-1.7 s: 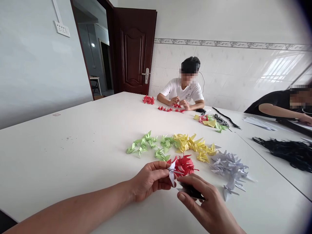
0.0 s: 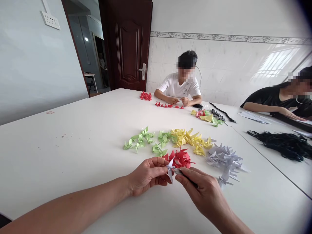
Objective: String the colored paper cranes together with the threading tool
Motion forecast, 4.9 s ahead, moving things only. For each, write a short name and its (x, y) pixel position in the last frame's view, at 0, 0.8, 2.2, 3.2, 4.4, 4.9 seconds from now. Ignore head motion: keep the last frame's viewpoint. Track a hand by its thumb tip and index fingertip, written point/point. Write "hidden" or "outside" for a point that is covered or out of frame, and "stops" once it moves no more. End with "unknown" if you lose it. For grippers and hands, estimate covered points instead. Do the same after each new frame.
black thread snips tool: (188, 178) (185, 179) (214, 163) (180, 176) (182, 180) (180, 183)
white paper crane: (170, 170) (170, 168) (204, 157) (199, 160) stops
green paper crane: (128, 144) (128, 144) (137, 145) (168, 168) (153, 153) (147, 153)
left hand: (170, 168)/(169, 167) (170, 169)/(169, 168) (139, 149)/(144, 145) (169, 169)/(167, 166) (148, 148)/(150, 143) (136, 139)/(143, 138)
right hand: (179, 175)/(181, 185) (175, 180)/(175, 175) (206, 160)/(208, 163) (177, 179)/(172, 178) (176, 180)/(170, 175) (174, 182)/(169, 179)

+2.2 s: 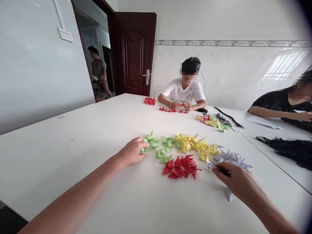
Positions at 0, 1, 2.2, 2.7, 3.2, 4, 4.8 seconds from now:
black thread snips tool: (221, 170) (186, 183) (188, 187) (187, 191) (187, 191) (184, 188) (192, 182)
green paper crane: (143, 150) (174, 174) (158, 158) (152, 158) (152, 158) (152, 158) hidden
green paper crane: hidden hidden hidden hidden hidden (169, 143) (179, 164)
left hand: (144, 154)/(150, 149) (175, 174)/(173, 172) (154, 152)/(156, 148) (142, 143)/(148, 143) (144, 145)/(149, 145) (167, 143)/(171, 143) (171, 173)/(174, 179)
right hand: (214, 167)/(215, 171) (184, 185)/(178, 184) (182, 186)/(176, 181) (181, 189)/(175, 186) (181, 190)/(175, 186) (182, 190)/(178, 192) (186, 181)/(181, 174)

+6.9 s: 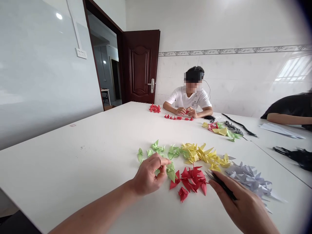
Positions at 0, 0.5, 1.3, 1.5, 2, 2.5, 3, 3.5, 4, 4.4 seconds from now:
black thread snips tool: (222, 185) (219, 186) (217, 187) (217, 188) (217, 188) (222, 183) (219, 186) (229, 182) (215, 188) (214, 190)
green paper crane: (171, 172) (172, 179) (173, 182) (173, 183) (174, 183) (174, 181) (173, 185) (168, 169) stops
left hand: (163, 168)/(171, 166) (163, 172)/(173, 172) (164, 176)/(174, 179) (164, 176)/(173, 179) (165, 177)/(175, 180) (165, 177)/(173, 180) (164, 179)/(174, 181) (160, 163)/(166, 163) (159, 162)/(165, 162) (161, 164)/(166, 165)
right hand: (214, 182)/(211, 172) (210, 185)/(207, 174) (209, 186)/(205, 176) (209, 185)/(206, 176) (208, 186)/(206, 176) (213, 181)/(211, 174) (210, 183)/(208, 175) (219, 177)/(218, 171) (207, 185)/(204, 176) (205, 186)/(202, 177)

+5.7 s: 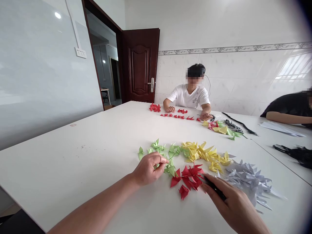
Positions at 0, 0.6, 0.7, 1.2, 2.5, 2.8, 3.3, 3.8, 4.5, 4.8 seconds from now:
black thread snips tool: (214, 187) (214, 186) (214, 187) (214, 186) (215, 198) (219, 201) (208, 196) (206, 196) (199, 200) (196, 203)
green paper crane: (170, 168) (170, 167) (170, 168) (165, 162) (165, 162) (165, 162) hidden hidden hidden hidden
green paper crane: hidden (161, 148) (161, 148) hidden (196, 183) (198, 187) (185, 173) (185, 174) (178, 169) (177, 166)
left hand: (164, 164)/(169, 166) (163, 161)/(166, 160) (163, 161)/(167, 160) (165, 147)/(169, 146) (190, 186)/(194, 191) (195, 193)/(199, 175) (182, 173)/(185, 172) (183, 176)/(186, 172) (174, 167)/(180, 168) (174, 167)/(178, 168)
right hand: (205, 184)/(202, 176) (206, 183)/(202, 176) (206, 183)/(202, 176) (207, 181)/(201, 177) (204, 194)/(197, 186) (208, 195)/(199, 189) (196, 193)/(193, 182) (196, 196)/(193, 185) (191, 199)/(186, 194) (191, 206)/(182, 192)

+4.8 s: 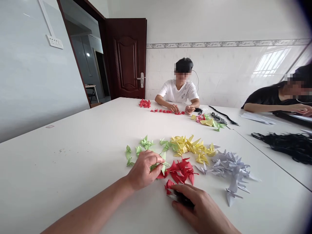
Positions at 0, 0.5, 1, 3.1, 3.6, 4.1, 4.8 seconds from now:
black thread snips tool: (183, 198) (179, 194) (180, 189) hidden hidden (184, 196) (180, 192)
green paper crane: (163, 163) (166, 162) (166, 162) (162, 165) (151, 165) stops
green paper crane: (138, 151) (138, 151) (138, 151) (138, 151) hidden hidden (135, 135)
left hand: (160, 165)/(165, 165) (159, 162)/(163, 162) (157, 163)/(162, 162) (157, 163)/(164, 165) (146, 154)/(153, 156) (139, 140)/(140, 137) (133, 138)/(132, 137)
right hand: (177, 202)/(169, 189) (180, 201)/(167, 189) (175, 191)/(169, 191) unknown

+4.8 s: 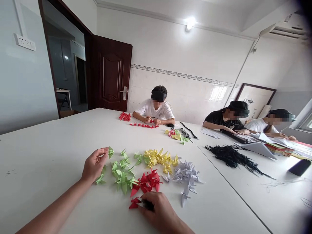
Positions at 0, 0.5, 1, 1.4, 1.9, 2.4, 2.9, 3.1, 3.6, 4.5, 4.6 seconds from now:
green paper crane: (111, 152) (132, 181) (137, 192) (140, 199) stops
left hand: (108, 155)/(108, 154) (127, 180)/(130, 180) (133, 190)/(139, 189) (138, 198)/(143, 197) stops
right hand: (142, 210)/(140, 210) (141, 206)/(141, 197) (141, 204)/(140, 198) (141, 206)/(140, 202) (142, 207)/(140, 205) (142, 208)/(141, 207) (142, 207)/(140, 206) (142, 206)/(140, 205) (143, 207)/(140, 202) (142, 208)/(140, 204) (142, 207)/(140, 205)

